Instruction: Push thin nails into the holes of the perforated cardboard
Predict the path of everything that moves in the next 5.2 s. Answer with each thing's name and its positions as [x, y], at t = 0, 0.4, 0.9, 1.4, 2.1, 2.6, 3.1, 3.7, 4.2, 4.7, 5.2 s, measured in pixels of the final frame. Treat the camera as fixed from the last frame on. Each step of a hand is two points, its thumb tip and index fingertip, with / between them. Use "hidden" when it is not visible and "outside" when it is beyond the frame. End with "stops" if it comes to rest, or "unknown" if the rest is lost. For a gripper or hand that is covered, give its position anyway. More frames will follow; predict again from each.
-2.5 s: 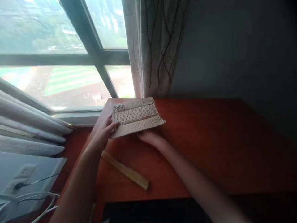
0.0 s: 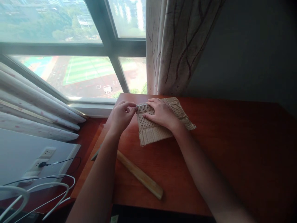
thin metal nail: [137, 108] [136, 104] [128, 126] [128, 139] [126, 143] stops
thin metal nail: hidden hidden hidden hidden [141, 108] [140, 108] [142, 109] [135, 102] [131, 141] [132, 145] [132, 145]
thin metal nail: hidden hidden hidden hidden hidden hidden hidden hidden hidden [149, 109] [147, 93]
left hand: [137, 108]/[136, 107] [135, 100]/[134, 101] [129, 129]/[128, 128] [129, 140]/[127, 139] [139, 108]/[139, 107] [139, 109]/[139, 107] [141, 110]/[141, 110] [132, 99]/[131, 99] [131, 140]/[128, 141] [142, 112]/[142, 109] [133, 91]/[132, 90]

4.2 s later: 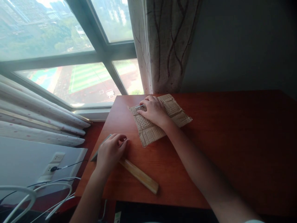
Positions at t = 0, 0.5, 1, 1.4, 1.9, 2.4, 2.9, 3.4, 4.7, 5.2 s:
thin metal nail: hidden [136, 109] [124, 94] [129, 137] [126, 142] stops
thin metal nail: hidden hidden hidden hidden hidden [138, 109] [122, 128] [123, 138] [124, 142] [124, 142]
thin metal nail: hidden hidden hidden hidden hidden hidden hidden hidden [122, 121] [125, 137]
left hand: [127, 140]/[125, 141] [135, 112]/[135, 109] [121, 93]/[121, 92] [129, 136]/[128, 137] [126, 123]/[127, 123] [136, 109]/[138, 109] [122, 124]/[122, 125] [125, 134]/[124, 137] [121, 118]/[120, 118] [125, 135]/[125, 136]

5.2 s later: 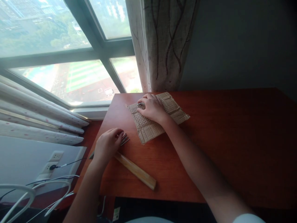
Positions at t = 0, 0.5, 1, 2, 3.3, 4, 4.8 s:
thin metal nail: hidden [138, 105] [123, 93] [124, 138] [124, 138] hidden hidden
thin metal nail: hidden hidden hidden hidden [123, 128] [132, 161] [132, 161]
thin metal nail: hidden hidden hidden hidden hidden [141, 105] [137, 97]
left hand: [123, 133]/[123, 134] [134, 108]/[134, 106] [120, 92]/[120, 92] [125, 132]/[125, 130] [123, 128]/[122, 128] [128, 117]/[130, 116] [133, 93]/[135, 94]

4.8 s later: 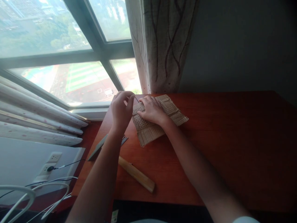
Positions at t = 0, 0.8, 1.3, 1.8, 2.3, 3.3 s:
perforated cardboard sheet: [157, 118] [157, 118] [154, 117] [138, 108] [132, 107] [133, 107]
thin metal nail: [137, 99] [124, 138] hidden hidden hidden hidden
left hand: [133, 96]/[134, 96] [125, 140]/[125, 138] [128, 142]/[130, 141] [134, 141]/[137, 140] [168, 140]/[171, 139] [123, 119]/[125, 128]
right hand: [138, 111]/[139, 102] [139, 111]/[138, 103] [135, 111]/[135, 103] [119, 103]/[118, 101] [166, 121]/[170, 131] [153, 122]/[152, 111]

